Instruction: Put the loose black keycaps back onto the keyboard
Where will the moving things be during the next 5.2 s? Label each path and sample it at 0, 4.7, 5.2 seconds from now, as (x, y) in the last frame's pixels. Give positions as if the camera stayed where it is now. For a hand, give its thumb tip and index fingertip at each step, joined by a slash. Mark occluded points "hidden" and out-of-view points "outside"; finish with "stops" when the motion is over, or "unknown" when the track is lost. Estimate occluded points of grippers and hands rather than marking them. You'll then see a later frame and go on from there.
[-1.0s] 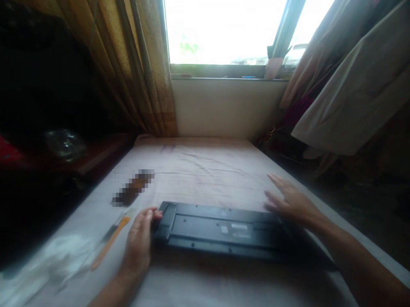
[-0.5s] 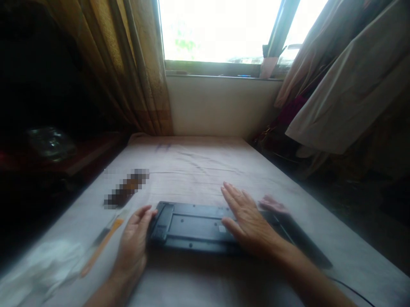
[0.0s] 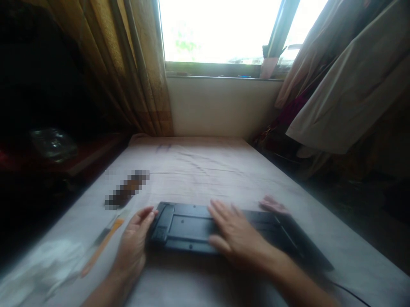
black wired keyboard: (232, 232) (221, 234) (223, 237)
small pink cloth: (274, 205) (274, 205) (266, 199)
right hand: (207, 235)/(207, 204) (281, 207)/(269, 199) (261, 193)/(265, 195)

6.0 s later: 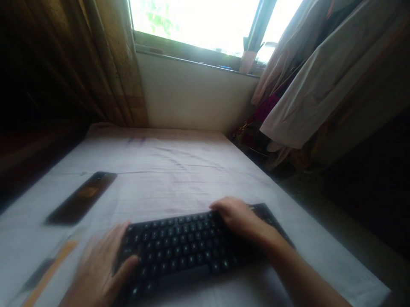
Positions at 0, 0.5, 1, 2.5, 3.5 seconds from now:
small pink cloth: (213, 208) (177, 214) (176, 216) hidden (260, 200)
left hand: (127, 257)/(126, 225) (130, 256)/(128, 225) (131, 255)/(130, 226) (130, 254)/(131, 225) (121, 252)/(125, 226)
right hand: (218, 209)/(209, 210) (184, 215)/(175, 216) (183, 215)/(174, 219) (175, 220)/(165, 222) (265, 202)/(256, 204)

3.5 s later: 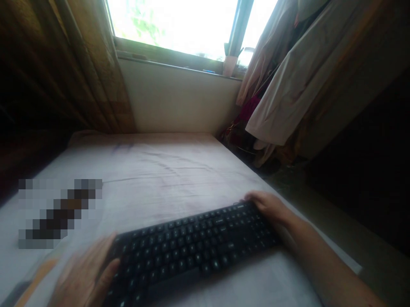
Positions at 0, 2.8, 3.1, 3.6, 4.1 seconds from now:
small pink cloth: (247, 198) (247, 219) (238, 227) (193, 251) (154, 274)
right hand: (251, 199)/(243, 202) (246, 225)/(245, 227) (237, 230)/(235, 233) (192, 252)/(193, 259) (154, 285)/(150, 289)

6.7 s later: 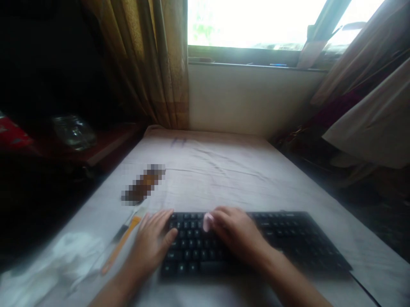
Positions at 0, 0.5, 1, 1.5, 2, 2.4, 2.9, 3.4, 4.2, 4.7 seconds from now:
small pink cloth: (208, 222) (201, 225) (190, 219) (194, 216) (183, 220) (199, 220) (182, 219) (198, 217) (206, 217) (234, 218)
left hand: (173, 230)/(174, 213) (169, 230)/(172, 217) (167, 230)/(174, 218) stops
right hand: (212, 221)/(209, 227) (208, 223)/(206, 225) (196, 217)/(192, 224) (198, 218)/(191, 221) (188, 224)/(182, 229) (205, 221)/(195, 224) (184, 223)/(181, 230) (203, 221)/(196, 220) (212, 222)/(205, 222) (241, 224)/(231, 221)

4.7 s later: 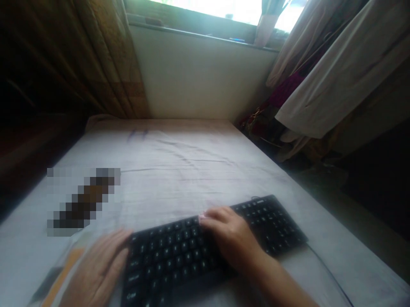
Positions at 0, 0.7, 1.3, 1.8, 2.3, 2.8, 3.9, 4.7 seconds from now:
small pink cloth: (202, 217) (215, 211) (215, 221) (213, 219) (175, 219) (191, 217) (234, 217) (232, 242)
left hand: (121, 255)/(130, 235) (120, 256)/(128, 235) (121, 255)/(128, 235) (122, 257)/(129, 236) (124, 256)/(131, 235) (122, 257)/(131, 236) (149, 260)/(153, 233) (223, 250)/(230, 245)
right hand: (209, 223)/(199, 222) (226, 214)/(214, 212) (225, 223)/(215, 225) (222, 220)/(213, 223) (183, 219)/(175, 224) (199, 218)/(189, 223) (237, 213)/(235, 217) (232, 246)/(229, 243)

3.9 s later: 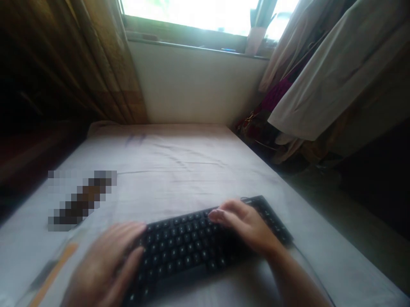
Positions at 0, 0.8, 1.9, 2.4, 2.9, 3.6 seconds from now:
small pink cloth: (215, 215) (213, 239) (208, 210) (217, 208) (211, 209) (251, 198)
left hand: (134, 254)/(140, 230) (203, 246)/(211, 241) (190, 248)/(187, 215) (187, 249)/(187, 216) (189, 244)/(188, 216) (172, 240)/(175, 214)
right hand: (217, 211)/(218, 216) (213, 242)/(211, 240) (214, 210)/(208, 213) (222, 208)/(218, 211) (214, 209)/(211, 212) (251, 195)/(249, 196)

